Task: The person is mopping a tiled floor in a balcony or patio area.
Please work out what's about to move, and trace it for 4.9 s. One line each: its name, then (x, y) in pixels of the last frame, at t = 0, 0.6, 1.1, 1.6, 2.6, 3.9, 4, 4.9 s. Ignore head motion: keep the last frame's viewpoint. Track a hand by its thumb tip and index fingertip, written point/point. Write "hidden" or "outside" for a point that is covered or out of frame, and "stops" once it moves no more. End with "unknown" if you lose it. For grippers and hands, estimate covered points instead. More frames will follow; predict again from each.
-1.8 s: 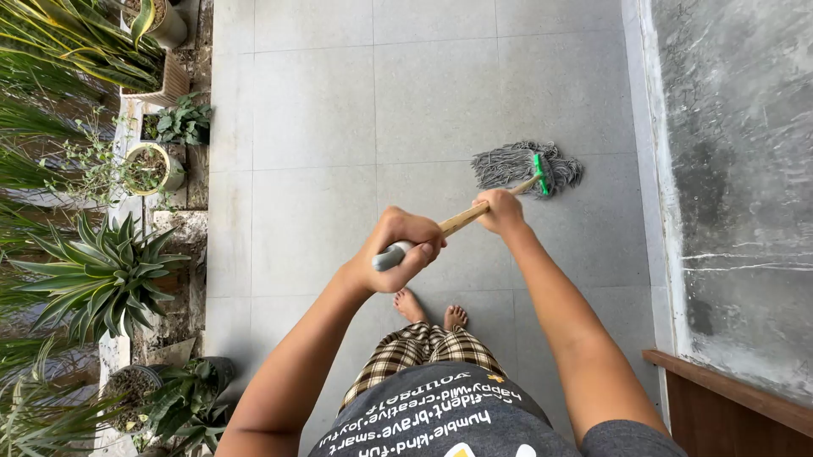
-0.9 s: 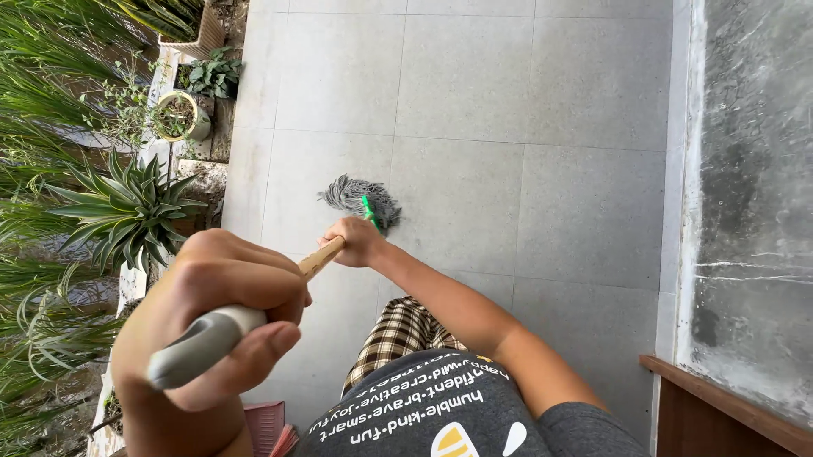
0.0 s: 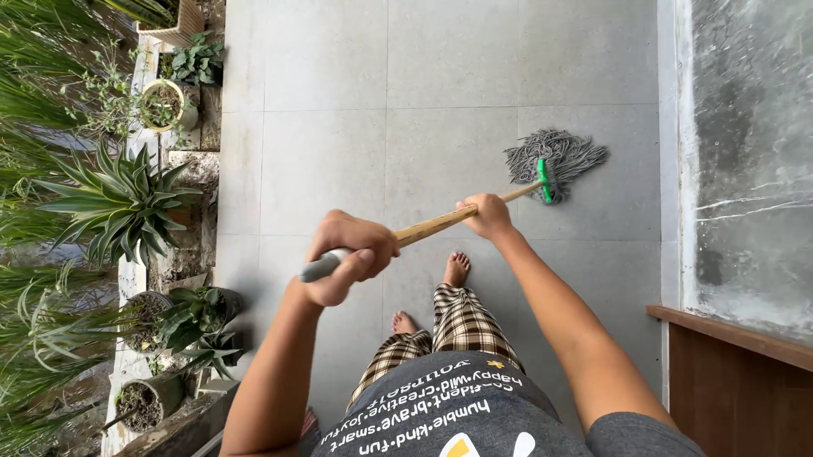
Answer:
string mop with wooden handle: (447, 221) (241, 394) (340, 368) (352, 352) outside outside outside outside
left hand: (367, 261)/(355, 273) outside outside outside outside outside outside outside
right hand: (457, 205)/(472, 216) (256, 331)/(281, 337) (368, 304)/(384, 311) (387, 301)/(398, 307) (383, 363)/(398, 370) outside (375, 456)/outside (474, 434)/(484, 439)

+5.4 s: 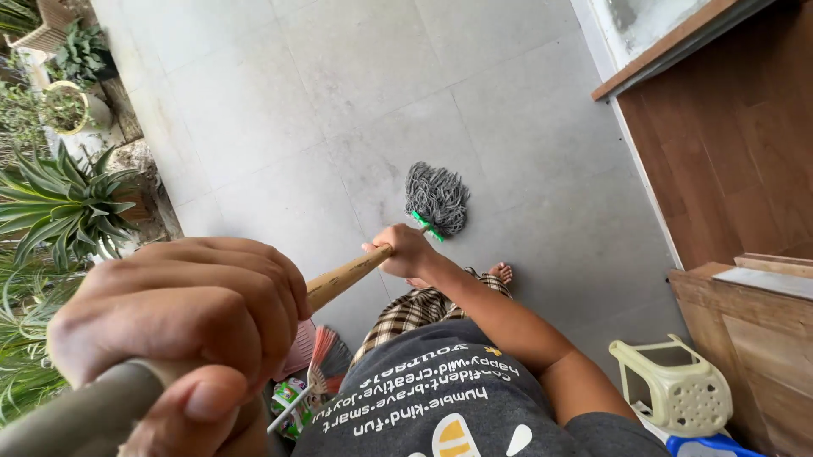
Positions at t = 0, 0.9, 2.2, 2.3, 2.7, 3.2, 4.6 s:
string mop with wooden handle: (361, 267) (634, 202) (785, 259) outside outside (798, 252) (758, 231)
left hand: (216, 375)/(226, 403) (729, 276)/(700, 288) outside outside outside outside outside
right hand: (365, 249)/(387, 262) (582, 175)/(592, 183) (693, 202)/(689, 217) (716, 224)/(710, 238) (747, 304)/(736, 320) (690, 195)/(685, 214) (640, 177)/(632, 199)

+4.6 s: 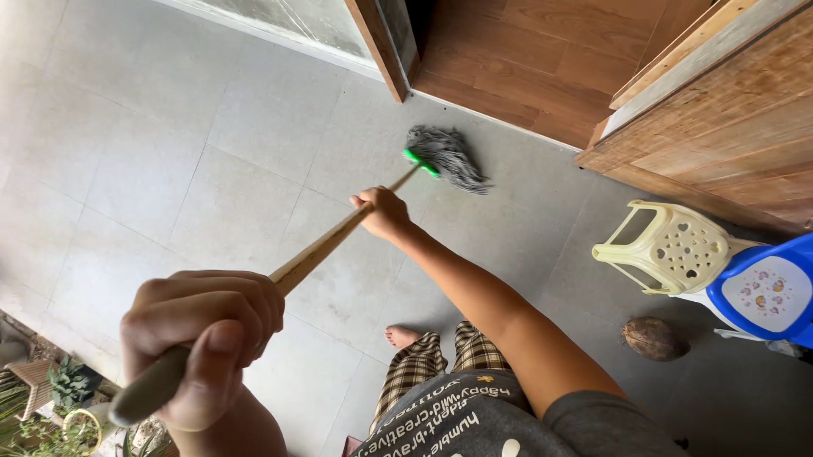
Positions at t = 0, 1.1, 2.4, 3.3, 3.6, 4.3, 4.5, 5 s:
string mop with wooden handle: (343, 230) (442, 298) (415, 373) outside outside outside outside (582, 428)
left hand: (228, 328)/(238, 364) (323, 388)/(296, 393) outside outside outside outside outside outside
right hand: (350, 200)/(367, 214) (464, 257)/(477, 275) (452, 300)/(462, 311) (312, 409)/(332, 419) (427, 369)/(447, 379) (484, 401)/(498, 417) (489, 424)/(507, 442) (547, 324)/(558, 330)

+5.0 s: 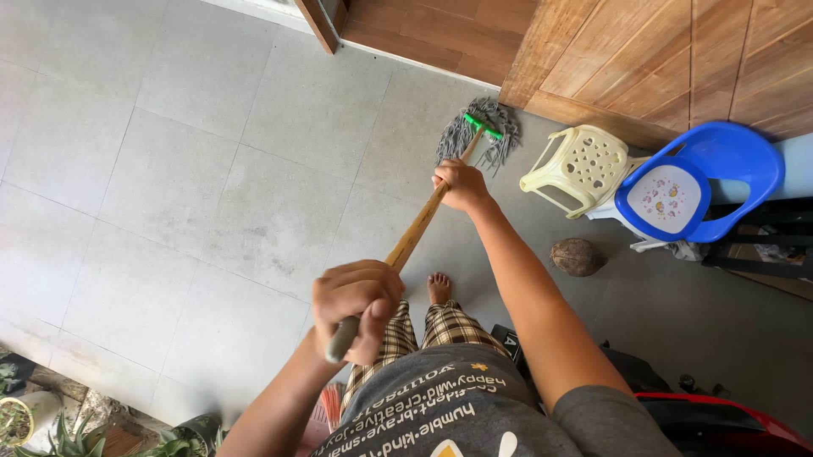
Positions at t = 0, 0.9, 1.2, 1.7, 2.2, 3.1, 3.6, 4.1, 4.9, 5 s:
string mop with wooden handle: (428, 211) (368, 232) (355, 188) (313, 303) (327, 185) (339, 214) (348, 179) (363, 239) (308, 231) (264, 272)
left hand: (379, 300)/(372, 321) (312, 385)/(308, 392) (330, 260)/(333, 277) outside (335, 263)/(328, 269) (323, 297)/(282, 318) (344, 247)/(327, 265) (317, 350)/(268, 362) (231, 319)/(207, 349) (141, 390)/(132, 422)
right hand: (431, 178)/(442, 184) (384, 210)/(372, 206) (367, 180)/(369, 146) (334, 264)/(352, 271) (323, 174)/(332, 162) (337, 187)/(361, 200) (347, 163)/(357, 157) (363, 221)/(388, 240) (335, 203)/(348, 203) (300, 241)/(317, 239)

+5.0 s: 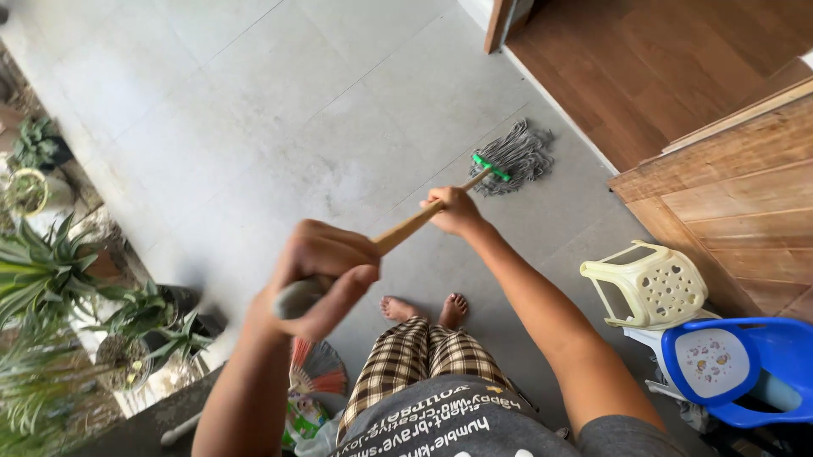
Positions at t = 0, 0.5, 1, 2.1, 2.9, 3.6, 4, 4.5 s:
string mop with wooden handle: (418, 220) (223, 314) (280, 222) (216, 181) (167, 199) (163, 196) (124, 243) (216, 162)
left hand: (367, 278)/(328, 298) (30, 434)/(41, 456) (227, 307)/(210, 320) (171, 199)/(168, 208) (40, 174)/(8, 207) (105, 200)/(121, 217) outside (184, 180)/(181, 194)
right hand: (421, 204)/(436, 211) (253, 288)/(279, 295) (302, 198)/(313, 194) (240, 176)/(241, 168) (211, 208)/(235, 207) (206, 200)/(194, 197) (206, 264)/(224, 257) (238, 159)/(246, 153)

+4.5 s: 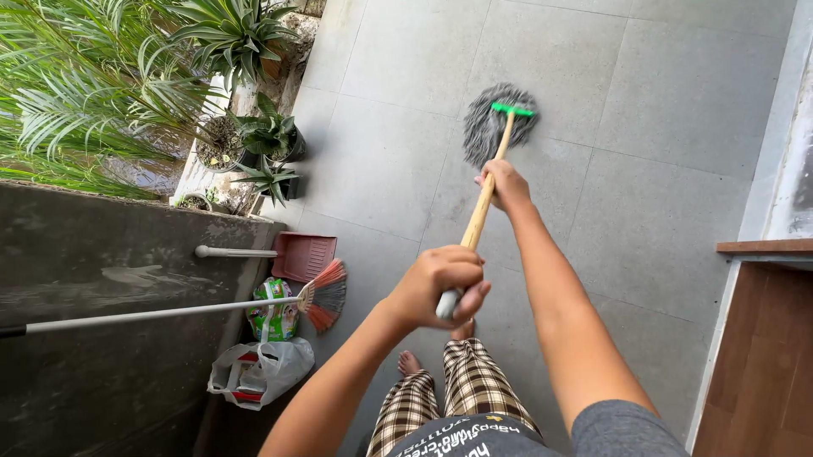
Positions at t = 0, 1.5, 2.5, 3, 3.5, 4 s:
string mop with wooden handle: (480, 209) (492, 285) (279, 288) (246, 399) (295, 257) (266, 268)
left hand: (482, 289)/(465, 292) (418, 346)/(422, 355) (240, 373)/(245, 373) outside (250, 339)/(244, 353) (158, 331)/(183, 355)
right hand: (476, 178)/(487, 181) (508, 252)/(520, 258) (300, 264)/(299, 255) (297, 351)/(319, 350) (310, 224)/(322, 219) (299, 248)/(304, 241)

